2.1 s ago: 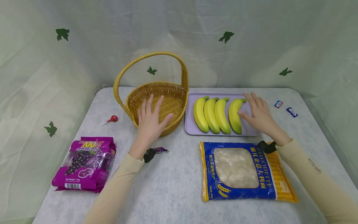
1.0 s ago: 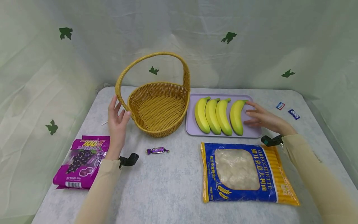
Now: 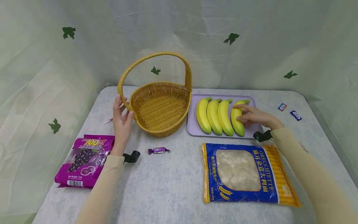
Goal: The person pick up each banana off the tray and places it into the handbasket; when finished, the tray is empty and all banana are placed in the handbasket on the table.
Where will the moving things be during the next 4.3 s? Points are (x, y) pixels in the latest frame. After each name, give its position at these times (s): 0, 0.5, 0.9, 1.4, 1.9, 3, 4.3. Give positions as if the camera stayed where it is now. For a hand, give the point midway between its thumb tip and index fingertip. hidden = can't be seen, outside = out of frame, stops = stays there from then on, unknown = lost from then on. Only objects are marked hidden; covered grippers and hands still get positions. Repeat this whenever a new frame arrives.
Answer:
yellow banana: (237, 118) (238, 114) (222, 114) (193, 113) (172, 111) (148, 118) (146, 116)
right hand: (230, 112) (231, 106) (215, 106) (185, 109) (164, 106) (140, 115) (177, 97)

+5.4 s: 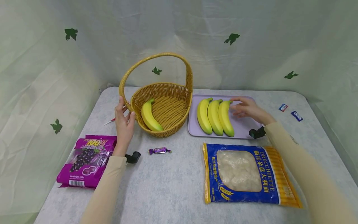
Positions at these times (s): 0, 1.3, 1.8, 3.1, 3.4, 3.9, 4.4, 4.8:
yellow banana: (224, 118) (224, 115) (207, 114) (159, 109) (159, 111) stops
right hand: (225, 104) (217, 108) (199, 107) (151, 104) (150, 107) (151, 113) (152, 109) (167, 98)

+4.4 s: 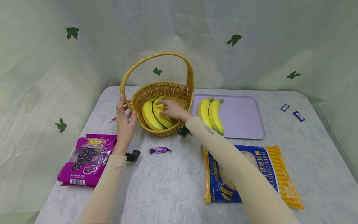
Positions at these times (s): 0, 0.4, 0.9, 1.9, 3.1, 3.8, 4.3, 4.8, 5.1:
yellow banana: (214, 116) (214, 116) (214, 116) (214, 116) (216, 113) (195, 112) (174, 107) (167, 103) (167, 106)
right hand: (153, 109) (167, 97) (193, 98) (214, 109) (209, 108) (189, 108) (168, 103) (159, 99) (159, 102)

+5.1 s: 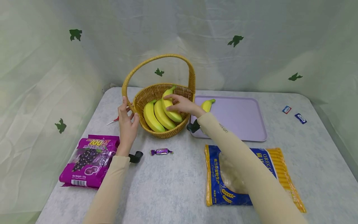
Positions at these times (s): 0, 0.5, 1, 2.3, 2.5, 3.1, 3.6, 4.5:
yellow banana: (206, 107) (206, 107) (206, 107) (206, 107) (206, 107) (206, 107) (204, 115) (203, 110)
right hand: (160, 103) (161, 108) (161, 109) (202, 103) (206, 106) (203, 111) (197, 114) (194, 106)

